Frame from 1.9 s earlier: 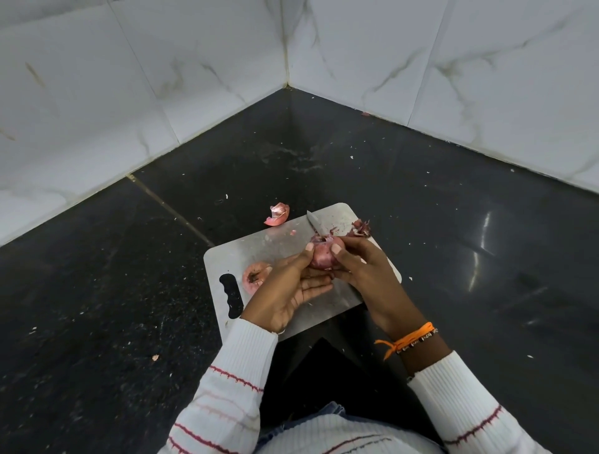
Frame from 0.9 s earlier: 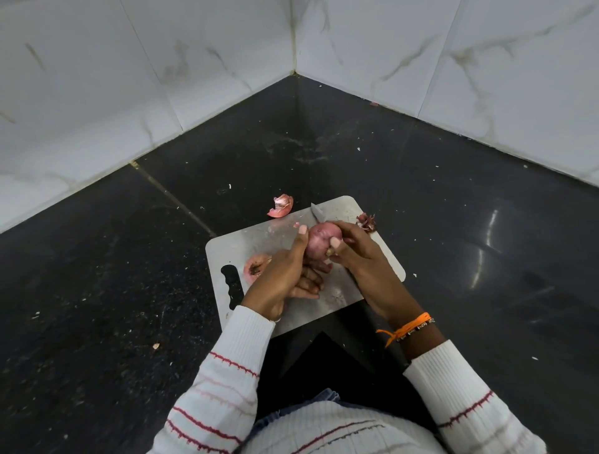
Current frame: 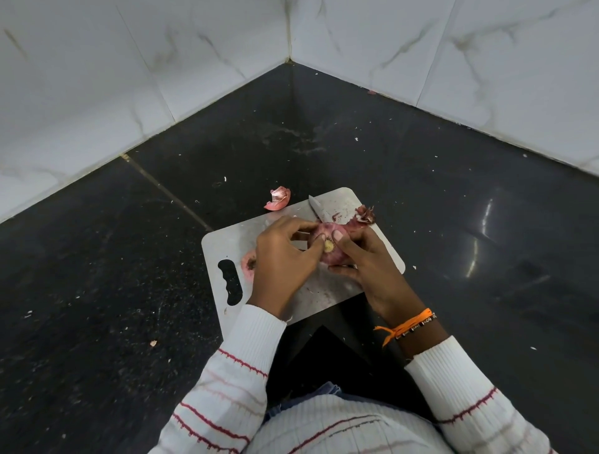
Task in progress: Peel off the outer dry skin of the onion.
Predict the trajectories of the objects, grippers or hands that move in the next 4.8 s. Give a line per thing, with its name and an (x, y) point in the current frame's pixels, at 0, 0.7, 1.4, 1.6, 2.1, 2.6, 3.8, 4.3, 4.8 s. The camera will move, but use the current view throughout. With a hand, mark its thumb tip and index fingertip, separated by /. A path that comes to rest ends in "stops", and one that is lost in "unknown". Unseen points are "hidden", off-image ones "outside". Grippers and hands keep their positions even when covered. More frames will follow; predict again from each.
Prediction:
red onion with purple flesh: (329, 243) (321, 231) (331, 237) (328, 233) (333, 237) (334, 234) (327, 240) (327, 240) (325, 232)
left hand: (322, 234)/(321, 221) (324, 245)/(310, 216) (344, 255)/(327, 216) (333, 250)/(321, 214) (338, 256)/(328, 217) (338, 252)/(328, 217) (340, 255)/(330, 221) (341, 251)/(328, 219) (335, 243)/(324, 218)
right hand: (334, 234)/(338, 239) (339, 234)/(340, 225) (340, 234)/(335, 230) (344, 239)/(342, 237) (346, 228)/(351, 231) (362, 230)/(354, 230) (345, 234)/(343, 227) (348, 226)/(347, 234) (353, 241)/(353, 239)

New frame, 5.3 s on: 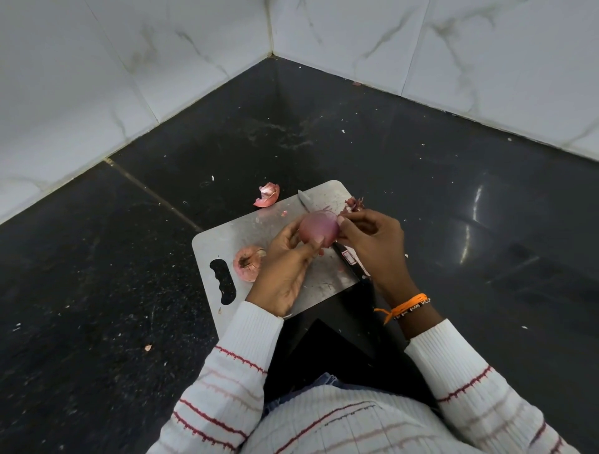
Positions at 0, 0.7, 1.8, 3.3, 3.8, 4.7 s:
red onion with purple flesh: (318, 228) (319, 228) (323, 231) (318, 231) (315, 231) (319, 216)
left hand: (323, 237)/(315, 216) (319, 236)/(315, 225) (329, 237)/(322, 222) (333, 239)/(316, 221) (333, 237)/(306, 217) (304, 218)/(320, 216)
right hand: (339, 219)/(336, 217) (360, 216)/(353, 240) (341, 213)/(339, 228) (339, 223)/(336, 231) (335, 219)/(333, 223) (347, 238)/(350, 243)

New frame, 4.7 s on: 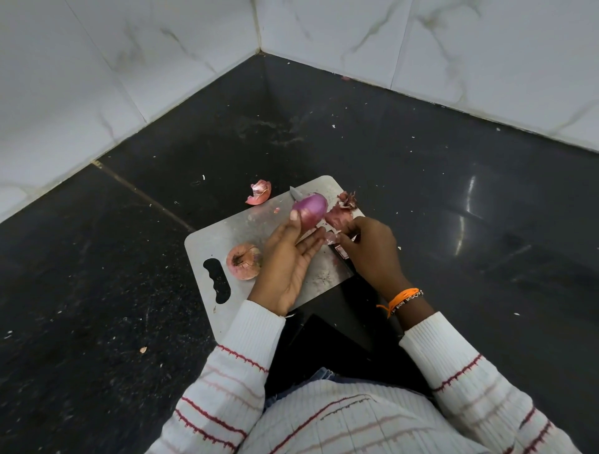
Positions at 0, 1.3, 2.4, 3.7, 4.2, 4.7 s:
red onion with purple flesh: (310, 211) (317, 227) stops
left hand: (295, 213)/(311, 211) (304, 224)/(303, 215) (301, 225)/(304, 216) (286, 220)/(293, 198) (313, 221)/(312, 207) (305, 217)/(309, 209)
right hand: (340, 232)/(343, 237) (312, 240)/(323, 223) (314, 239)/(327, 228) (319, 245)/(323, 220) (318, 246)/(318, 220) (316, 248)/(319, 222)

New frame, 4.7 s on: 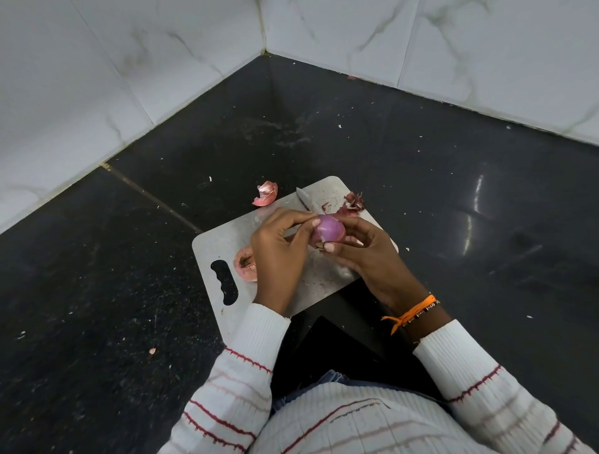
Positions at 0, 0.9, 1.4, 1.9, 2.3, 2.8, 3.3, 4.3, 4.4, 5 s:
red onion with purple flesh: (327, 230) (329, 230) (330, 227) (333, 231) (333, 227) (335, 228) (336, 229) (340, 225) (340, 225) (338, 234)
left hand: (313, 219)/(316, 211) (313, 224)/(314, 219) (297, 229)/(305, 219) (320, 222)/(322, 215) (299, 225)/(304, 220) (327, 223)/(320, 205) (318, 227)/(317, 208) (310, 228)/(315, 209) (315, 222)/(320, 206) (328, 229)/(327, 225)
right hand: (323, 250)/(326, 223) (325, 250)/(326, 229) (335, 240)/(329, 213) (326, 247)/(331, 215) (331, 245)/(332, 208) (331, 248)/(329, 209) (332, 250)/(329, 210) (337, 252)/(338, 203) (335, 252)/(338, 203) (332, 262)/(338, 208)

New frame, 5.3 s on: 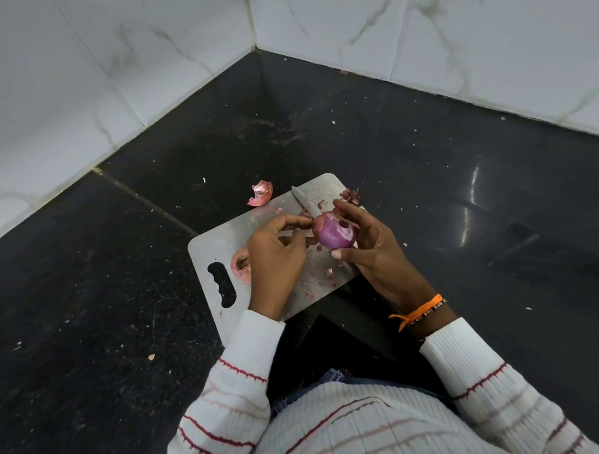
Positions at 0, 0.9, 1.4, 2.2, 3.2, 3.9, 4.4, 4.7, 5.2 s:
left hand: (301, 227)/(312, 219) (307, 235)/(311, 221) (319, 229)/(326, 228) (324, 231)/(329, 233) (319, 218)/(318, 211) (320, 228)/(318, 227) (301, 231)/(307, 222) (336, 221)/(326, 212) (329, 230)/(323, 221)
right hand: (329, 257)/(333, 206) (340, 255)/(330, 212) (329, 258)/(329, 212) (337, 247)/(326, 216) (340, 256)/(333, 209) (331, 260)/(330, 216) (359, 239)/(334, 214) (344, 241)/(327, 215) (332, 249)/(329, 218)

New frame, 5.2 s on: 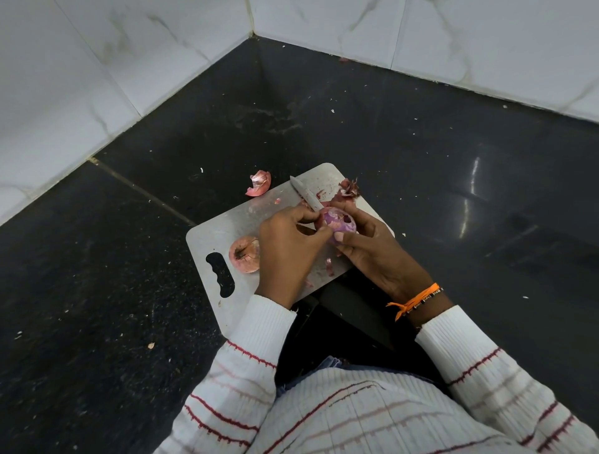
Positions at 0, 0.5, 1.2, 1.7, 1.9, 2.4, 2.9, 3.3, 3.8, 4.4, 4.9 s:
red onion with purple flesh: (336, 225) (337, 221) (342, 217) (342, 220) (340, 223) (340, 226) (340, 228) (338, 224) (339, 227) (338, 239) (330, 233)
left hand: (327, 219)/(322, 210) (332, 212)/(321, 206) (303, 220)/(306, 220) (321, 209)/(322, 190) (330, 217)/(325, 197) (321, 217)/(323, 200) (328, 221)/(324, 209) (317, 212)/(321, 199) (320, 216)/(320, 213) (299, 216)/(300, 213) (316, 209)/(317, 211)
right hand: (330, 238)/(327, 207) (332, 235)/(331, 202) (350, 229)/(332, 203) (354, 212)/(322, 210) (352, 212)/(320, 212) (351, 208)/(321, 217) (349, 211)/(322, 223) (350, 206)/(325, 222) (347, 210)/(321, 224) (361, 245)/(327, 220) (339, 245)/(324, 213)

